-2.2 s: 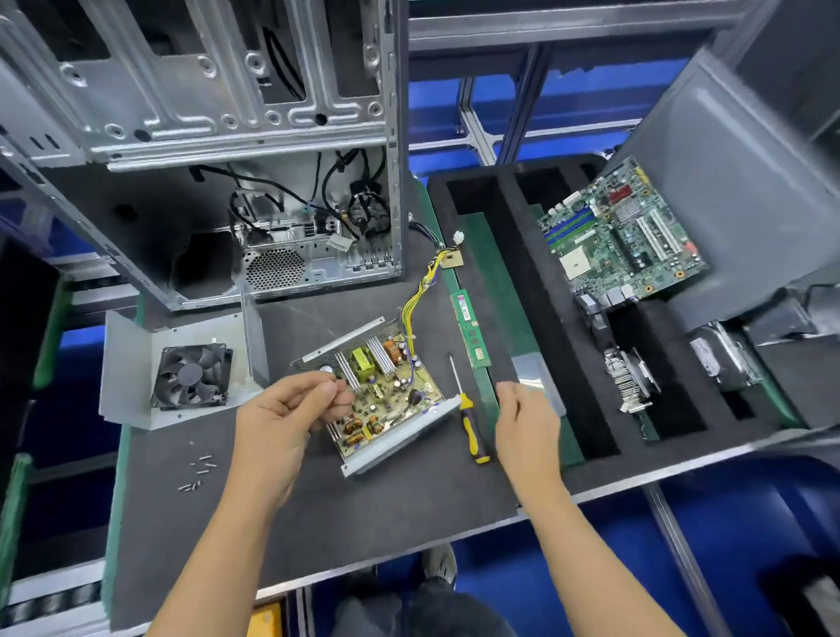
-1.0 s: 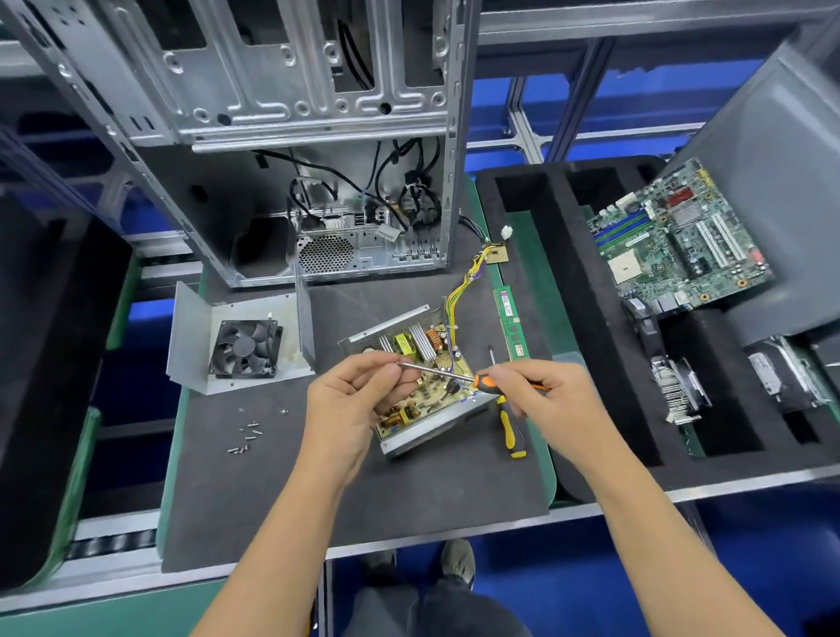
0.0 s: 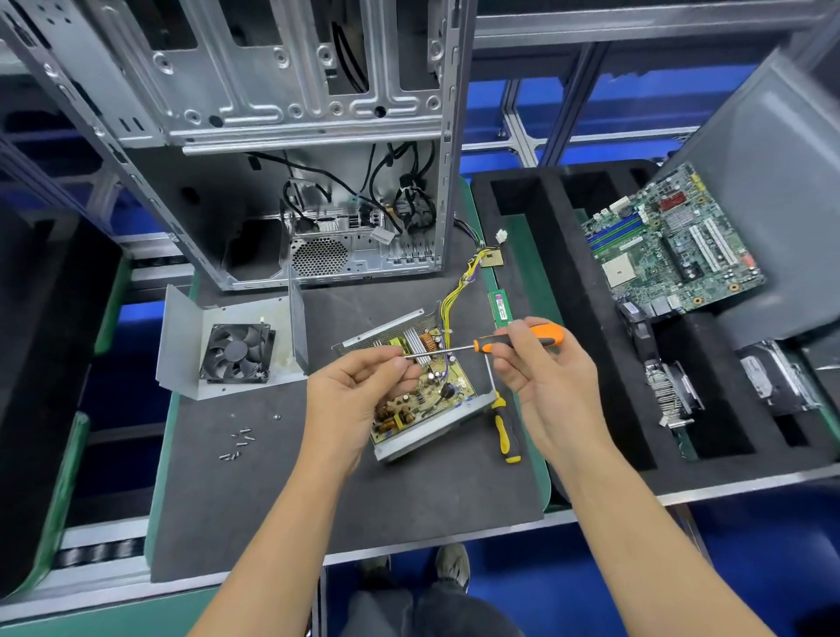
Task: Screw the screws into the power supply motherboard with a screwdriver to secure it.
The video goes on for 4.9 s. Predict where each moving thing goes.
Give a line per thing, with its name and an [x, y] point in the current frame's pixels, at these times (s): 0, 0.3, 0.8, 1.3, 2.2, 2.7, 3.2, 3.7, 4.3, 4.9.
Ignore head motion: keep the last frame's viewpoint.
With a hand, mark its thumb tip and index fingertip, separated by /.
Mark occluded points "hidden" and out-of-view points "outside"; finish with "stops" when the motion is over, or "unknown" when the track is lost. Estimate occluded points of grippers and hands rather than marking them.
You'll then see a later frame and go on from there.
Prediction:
orange-handled screwdriver: [488, 345] [499, 340] [546, 342] [523, 351] [498, 351] [492, 352] [486, 352] [480, 351] [486, 350] [493, 346]
small silver screw: [406, 357] [423, 358] [479, 372] [470, 385] hidden hidden hidden hidden hidden hidden
left hand: [404, 363]/[405, 352] [417, 366]/[419, 354] [463, 423]/[442, 355] [460, 427]/[446, 371] [462, 428]/[447, 377] [474, 413]/[451, 353] [478, 418]/[453, 355] [480, 417]/[452, 356] [479, 415]/[458, 356] [485, 420]/[468, 350]
right hand: [511, 326]/[516, 323] [515, 314]/[524, 323] [556, 319]/[580, 310] [519, 338]/[540, 326] [483, 349]/[504, 336] [478, 353]/[497, 337] [471, 349]/[488, 337] [468, 345]/[485, 338] [467, 346]/[491, 335] [475, 343]/[494, 336]

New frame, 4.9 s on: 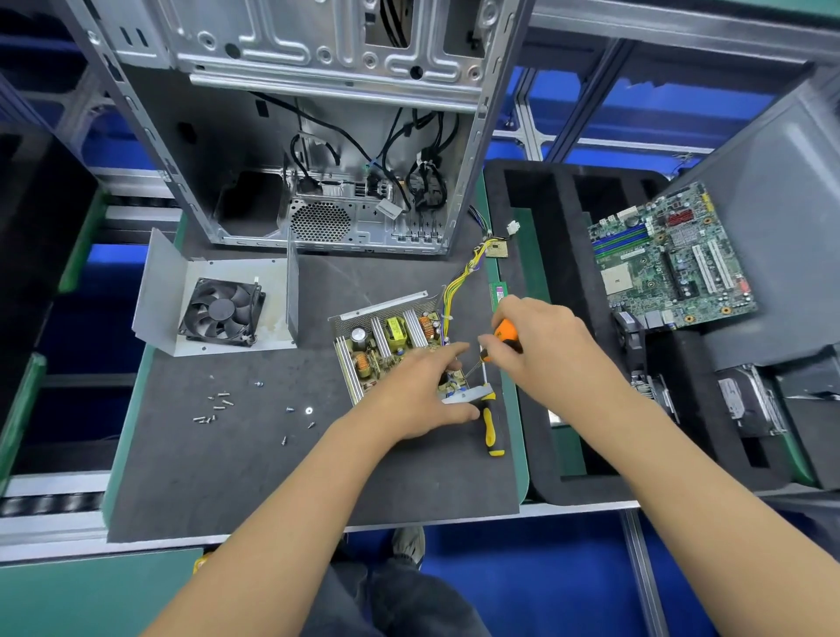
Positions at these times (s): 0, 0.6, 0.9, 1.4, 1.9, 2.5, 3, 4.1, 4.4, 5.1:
orange-handled screwdriver: [499, 338] [495, 354] [508, 346] [547, 348] [543, 329] [550, 312] [553, 302] [527, 319] [521, 322] [542, 324]
small silver screw: hidden hidden hidden [462, 356] [462, 323] [440, 321] [456, 313] [435, 305] [435, 306] [451, 297]
left hand: [477, 410]/[466, 339] [438, 361]/[460, 334] [433, 352]/[454, 335] [450, 355]/[468, 347] [456, 329]/[463, 324] [432, 315]/[447, 318] [447, 317]/[456, 300] [430, 300]/[436, 296] [433, 298]/[437, 294] [456, 309]/[451, 292]
right hand: [480, 333]/[501, 328] [484, 341]/[511, 340] [512, 321]/[530, 330] [581, 321]/[578, 337] [556, 324]/[570, 330] [581, 288]/[562, 298] [584, 279]/[565, 289] [551, 308]/[544, 312] [542, 313]/[538, 317] [568, 313]/[554, 317]

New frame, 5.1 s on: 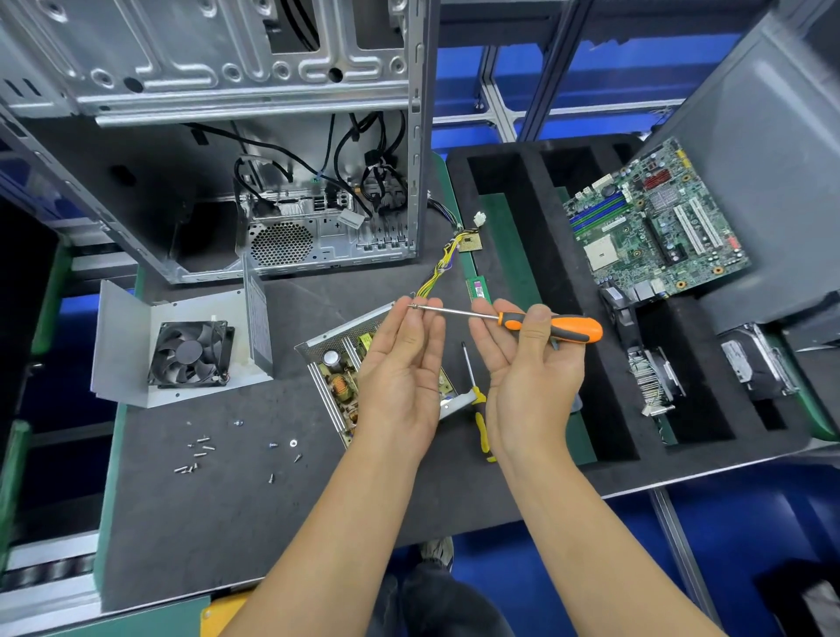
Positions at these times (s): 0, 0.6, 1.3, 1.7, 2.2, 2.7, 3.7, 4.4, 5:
orange-handled screwdriver: [513, 320] [526, 327] [499, 347] [496, 349] [493, 352] [485, 345] [463, 340] stops
small silver screw: [413, 306] [455, 360] [448, 381] [445, 383] [446, 384] hidden hidden hidden hidden
left hand: [419, 319]/[414, 300] [457, 404]/[439, 325] [469, 444]/[451, 355] [471, 442]/[451, 354] [471, 444]/[453, 354] [473, 394]/[462, 376] [460, 357]/[456, 351] [471, 372]/[458, 356] [464, 364]/[473, 343]
right hand: [538, 305]/[524, 311] [535, 305]/[545, 309] [499, 332]/[509, 338] [498, 331]/[507, 338] [486, 337]/[501, 344] [449, 348]/[493, 349] [435, 353]/[448, 325] [451, 320]/[475, 319] [455, 349]/[461, 329]

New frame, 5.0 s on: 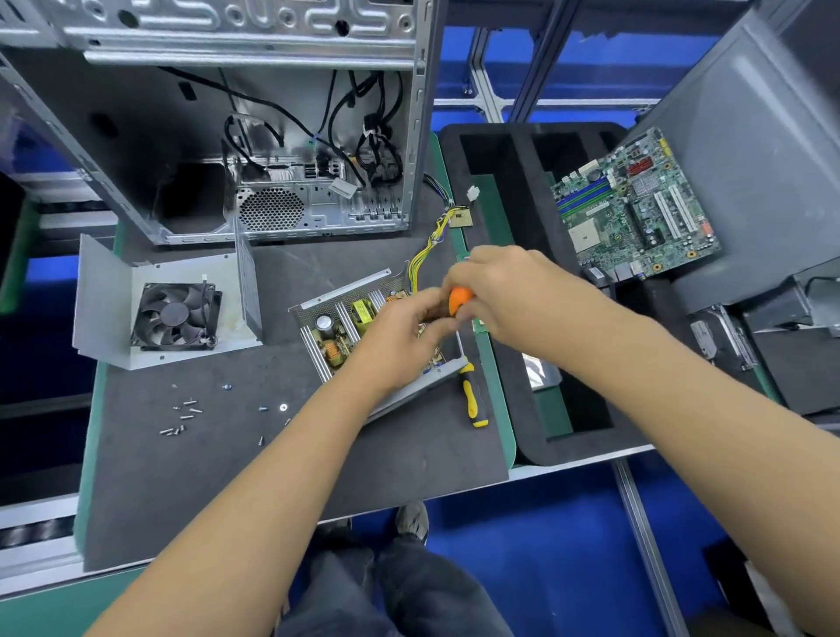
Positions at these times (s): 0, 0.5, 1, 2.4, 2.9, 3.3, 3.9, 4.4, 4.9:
orange-handled screwdriver: [458, 303] [463, 297] [449, 305] [462, 317] [483, 327] [449, 306] [381, 369] stops
small silver screw: [260, 440] [260, 440] [260, 440] [260, 440] [260, 440] [267, 423] [281, 391] stops
left hand: [455, 328]/[465, 307] [472, 348]/[474, 322] [456, 339]/[457, 342] [446, 343]/[446, 310] [245, 441]/[246, 426] [261, 443]/[262, 441] [280, 405]/[267, 389] [281, 400]/[270, 382] [287, 399]/[273, 382]
right hand: [449, 310]/[454, 291] [443, 291]/[485, 289] [432, 308]/[449, 285] [445, 321]/[457, 301] [480, 329]/[489, 323] [458, 299]/[464, 304] [392, 360]/[391, 362] [390, 355]/[391, 360] [393, 350]/[393, 359]

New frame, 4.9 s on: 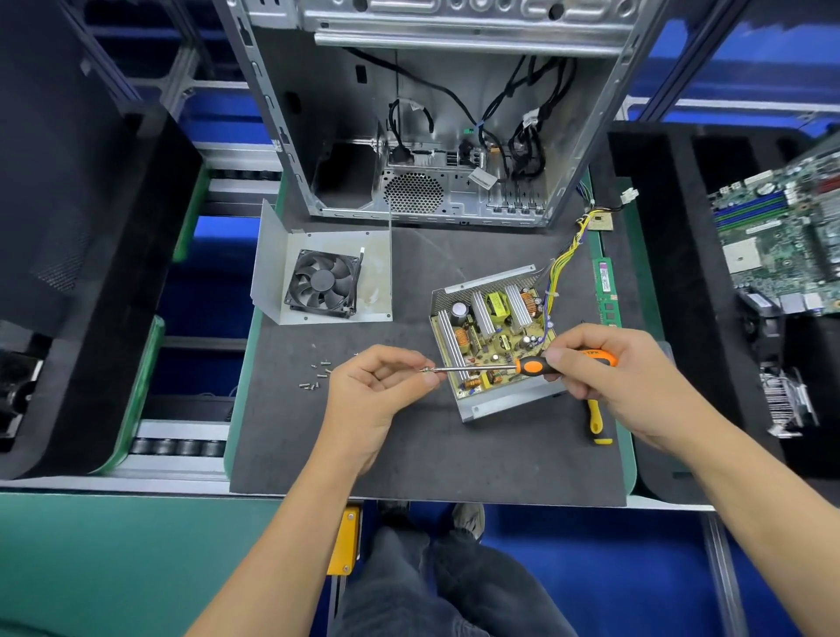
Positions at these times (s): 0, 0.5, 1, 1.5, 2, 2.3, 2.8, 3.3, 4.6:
orange-handled screwdriver: [533, 366] [532, 370] [534, 370] [532, 342] [525, 330] [521, 341] [514, 358] stops
small silver screw: [429, 369] [430, 370] [439, 383] [445, 378] [456, 384] [462, 389] stops
left hand: [436, 379]/[421, 360] [438, 381]/[423, 361] [445, 391]/[440, 376] [453, 385]/[447, 373] [460, 393]/[458, 370] [458, 403]/[452, 379] [457, 416]/[449, 372] [454, 401]/[439, 347] [467, 396]/[427, 280]
right hand: [552, 350]/[540, 359] [545, 348]/[537, 367] [551, 365]/[555, 359] [539, 324]/[566, 294] [511, 324]/[540, 299] [506, 338]/[533, 320] [498, 361]/[520, 345] stops

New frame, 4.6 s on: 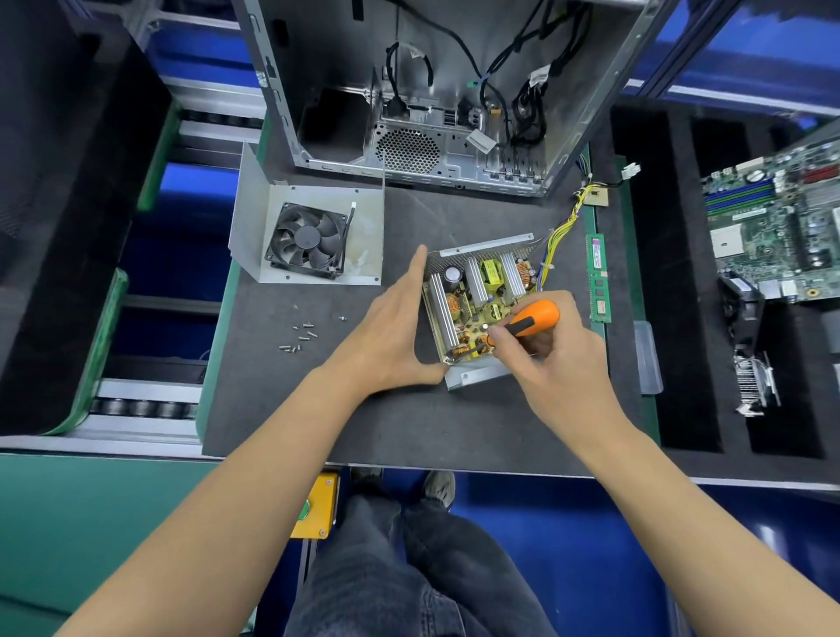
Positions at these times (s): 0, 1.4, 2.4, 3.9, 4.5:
orange-handled screwdriver: [507, 330] [497, 330] [476, 312] [494, 322] [482, 316]
power supply board in metal tray: [492, 310] [491, 310] [489, 312] [506, 329] [509, 330]
left hand: [455, 366]/[421, 244] [458, 353]/[420, 251] [458, 342]/[449, 333] [469, 334]/[483, 328] [484, 351]/[478, 328]
right hand: [490, 330]/[515, 319] [477, 333]/[501, 317] [426, 345]/[472, 311] [477, 334]/[464, 289] [457, 318]/[503, 308]

